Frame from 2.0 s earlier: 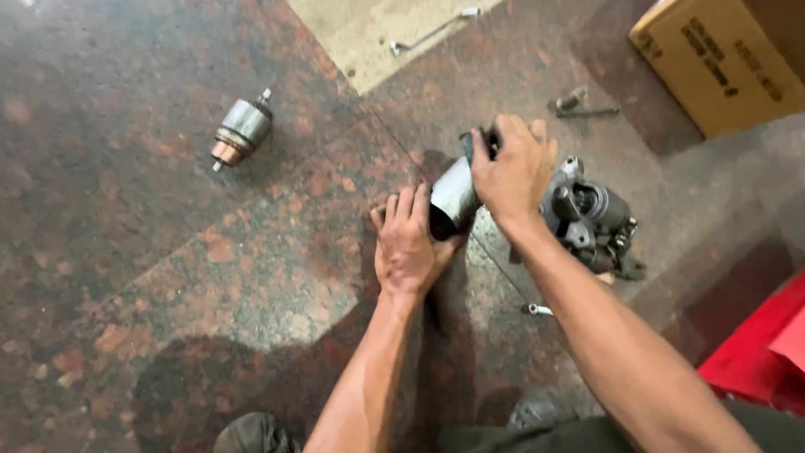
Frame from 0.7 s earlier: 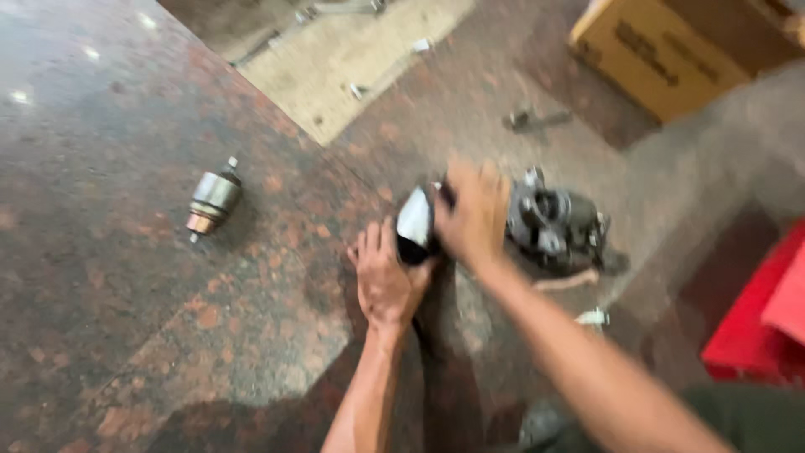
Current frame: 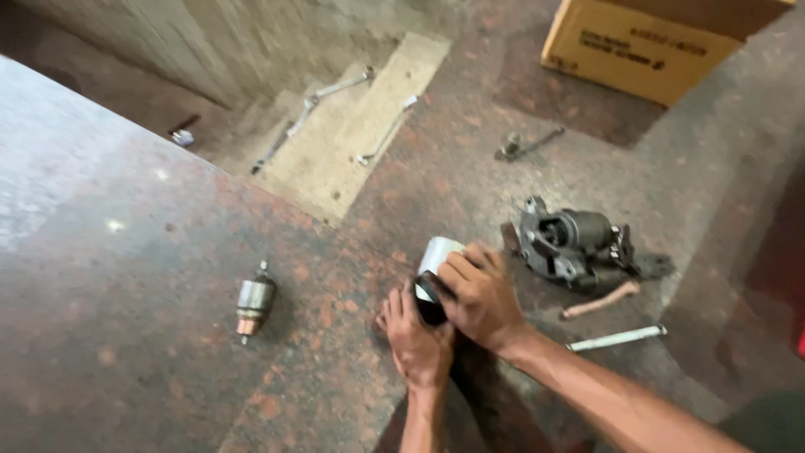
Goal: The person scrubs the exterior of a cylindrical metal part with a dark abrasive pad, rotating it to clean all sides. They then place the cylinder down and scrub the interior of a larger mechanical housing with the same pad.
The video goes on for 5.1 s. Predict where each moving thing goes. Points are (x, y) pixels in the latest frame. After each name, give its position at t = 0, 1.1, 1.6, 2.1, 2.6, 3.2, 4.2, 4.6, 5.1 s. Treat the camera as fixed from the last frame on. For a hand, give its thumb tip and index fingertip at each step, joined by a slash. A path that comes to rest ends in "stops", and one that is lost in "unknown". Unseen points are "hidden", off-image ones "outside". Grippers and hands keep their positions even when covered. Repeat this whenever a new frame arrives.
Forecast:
silver cylindrical metal casing: (436, 272) (410, 285) (386, 298) (369, 298) (399, 279) (450, 277) (456, 268) stops
dark abrasive pad: (435, 287) (436, 322) (447, 341) (457, 359) (468, 377) (489, 267) (473, 269) (475, 256) (462, 238)
left hand: (450, 315)/(409, 273) (428, 318)/(389, 284) (389, 327)/(346, 306) (335, 308)/(344, 301) (418, 303)/(374, 288) (476, 299)/(419, 282) (476, 295)/(432, 272) stops
right hand: (425, 268)/(436, 262) (437, 319)/(443, 305) (481, 356)/(467, 347) (444, 357)/(437, 348) (465, 368)/(454, 349) (485, 254)/(496, 234) (469, 262)/(476, 252) (470, 245)/(482, 238) (455, 242)/(467, 239)

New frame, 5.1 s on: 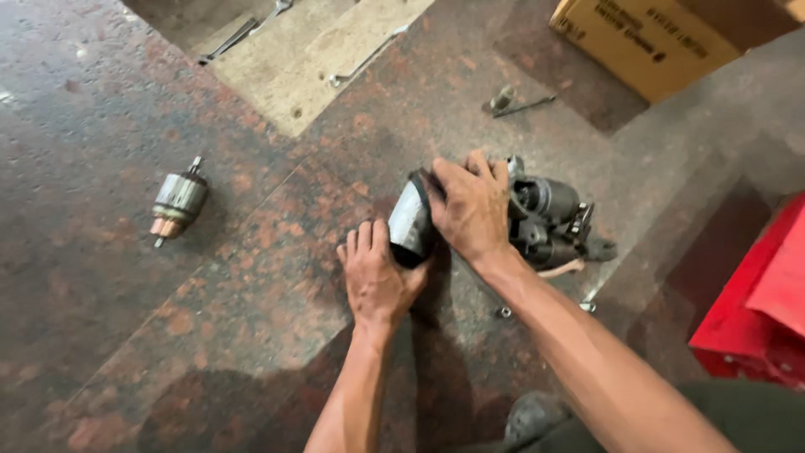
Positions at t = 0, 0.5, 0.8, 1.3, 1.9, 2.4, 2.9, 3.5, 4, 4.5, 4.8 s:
silver cylindrical metal casing: (411, 221) (410, 220) (407, 217) (413, 219) (414, 222) (407, 214) (414, 213) (409, 214) (403, 211) (460, 196) (486, 266)
dark abrasive pad: (426, 191) (417, 227) (412, 217) (417, 221) (430, 174) (428, 198) (411, 228) (475, 189) (444, 203) (515, 186) (537, 216)
left hand: (430, 257)/(385, 221) (424, 256)/(381, 215) (423, 258)/(381, 218) (427, 253)/(381, 210) (430, 266)/(387, 232) (430, 244)/(376, 205) (421, 252)/(379, 202) (427, 244)/(377, 211) (423, 239)/(375, 210) (515, 216)/(417, 174) (408, 219)/(482, 210)
right hand: (418, 194)/(432, 193) (408, 222)/(418, 214) (408, 221)/(417, 208) (404, 209)/(417, 204) (426, 175)/(436, 161) (423, 180)/(438, 171) (403, 210)/(410, 196) (485, 184)/(496, 157) (447, 201)/(463, 180) (524, 185)/(505, 164) (544, 246)/(518, 206)

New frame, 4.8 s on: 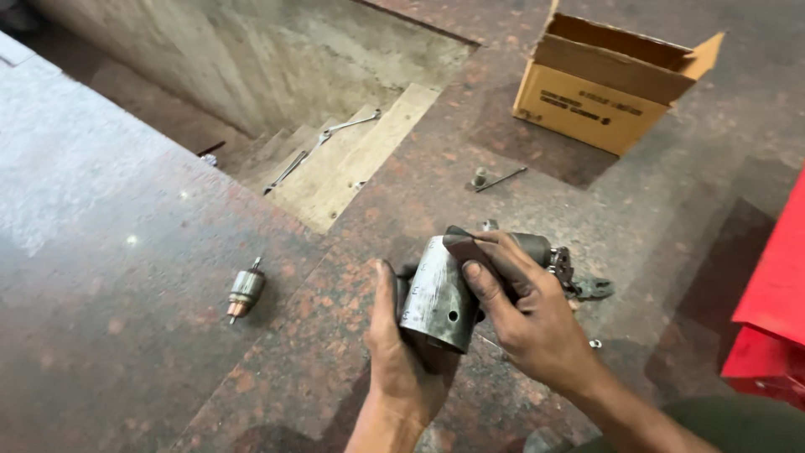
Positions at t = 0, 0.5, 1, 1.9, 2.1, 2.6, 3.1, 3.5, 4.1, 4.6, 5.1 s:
silver cylindrical metal casing: (440, 293) (438, 294) (434, 283) (430, 279) (430, 284) (438, 288) (434, 276) (424, 279) (413, 288) stops
dark abrasive pad: (468, 254) (458, 260) (458, 271) (444, 295) (447, 316) (523, 224) (516, 277) (489, 300) (464, 324) (461, 321) (444, 318)
left hand: (378, 267)/(435, 256) (399, 273)/(426, 263) (395, 263)/(422, 249) (391, 258)/(419, 244) (389, 257)/(417, 243) (394, 261)/(424, 245) (390, 259)/(435, 240) (375, 252)/(419, 238) (385, 257)/(396, 229) (388, 259)/(390, 227) (386, 259)/(388, 231)
right hand: (470, 273)/(459, 249) (455, 292)/(433, 263) (459, 304)/(439, 268) (447, 324)/(426, 296) (437, 332)/(420, 300) (524, 227)/(510, 209) (543, 286)/(516, 261) (463, 292)/(467, 273) (432, 306)/(440, 299) (431, 291)/(449, 286) (423, 294)/(438, 286)

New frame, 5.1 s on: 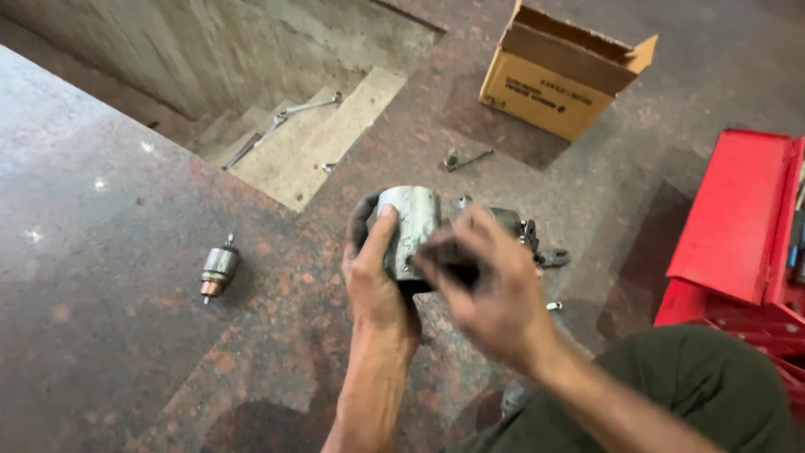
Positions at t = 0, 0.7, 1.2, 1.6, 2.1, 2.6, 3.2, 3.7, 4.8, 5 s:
silver cylindrical metal casing: (410, 237) (404, 228) (399, 225) (404, 242) (382, 237) (396, 243) (423, 256) (405, 251) stops
dark abrasive pad: (445, 262) (517, 220) (510, 205) (494, 219) (387, 250) (391, 233) (466, 186) (450, 278) (432, 243) (433, 241)
left hand: (388, 212)/(385, 191) (365, 209)/(407, 190) (355, 217)/(401, 209) (340, 212)/(405, 205) (324, 215)/(393, 209) (342, 221)/(403, 213) (361, 215)/(432, 219) (353, 213)/(417, 214) stops
right hand: (425, 242)/(439, 233) (526, 208)/(515, 195) (517, 197)/(484, 187) (496, 242)/(488, 215) (398, 300)/(410, 221) (397, 293)/(410, 219) (468, 202)/(460, 191) (478, 346)/(454, 250) (446, 282)/(433, 233) (449, 279)/(438, 232)

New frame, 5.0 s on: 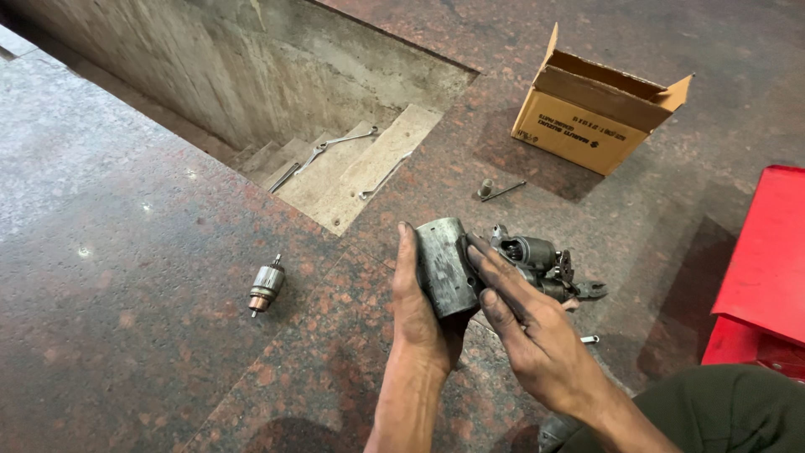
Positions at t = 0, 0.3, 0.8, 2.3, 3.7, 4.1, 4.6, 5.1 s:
silver cylindrical metal casing: (447, 267) (453, 271) (458, 270) (474, 290) (472, 272) (464, 271) stops
dark abrasive pad: (472, 262) (481, 256) (489, 274) (560, 236) (506, 251) (476, 286) (473, 292) (488, 291)
left hand: (398, 232)/(456, 238) (406, 229)/(464, 235) (412, 221)/(473, 229) (429, 235)/(482, 255) (418, 239)/(465, 236) (416, 237)/(462, 236) (422, 234)/(461, 238) (415, 234)/(458, 235)
right hand: (487, 298)/(476, 253) (493, 302)/(475, 256) (509, 323)/(487, 269) (566, 243)/(552, 216) (501, 275)/(486, 254) (499, 291)/(484, 266) (500, 303)/(483, 258) (496, 290)/(483, 255)

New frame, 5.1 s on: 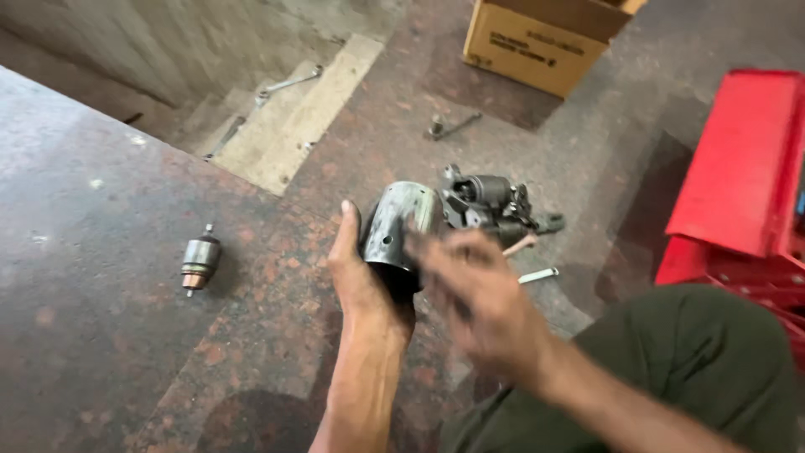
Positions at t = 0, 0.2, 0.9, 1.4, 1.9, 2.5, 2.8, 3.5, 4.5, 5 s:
silver cylindrical metal casing: (401, 229) (399, 226) (403, 233) (394, 241) (385, 247) (371, 247) (359, 252) (364, 244) (379, 248) (382, 245)
dark abrasive pad: (425, 252) (433, 206) (420, 190) (422, 180) (407, 234) (390, 235) (388, 241) (386, 234) (435, 223) (430, 244)
left hand: (345, 194)/(396, 190) (348, 200)/(394, 194) (342, 201)/(386, 198) (337, 205)/(385, 203) (339, 218)/(376, 236) (407, 251)/(326, 253) (385, 262)/(321, 248) (378, 264)/(334, 247) (404, 262)/(347, 258) (400, 262)/(347, 253)
right hand: (434, 250)/(417, 212) (433, 219)/(421, 190) (428, 225)/(406, 192) (421, 188)/(426, 191) (408, 241)/(405, 224) (397, 245)/(382, 226) (385, 249)/(371, 227) (391, 258)/(378, 235) (452, 239)/(457, 215) (444, 221)/(444, 207)

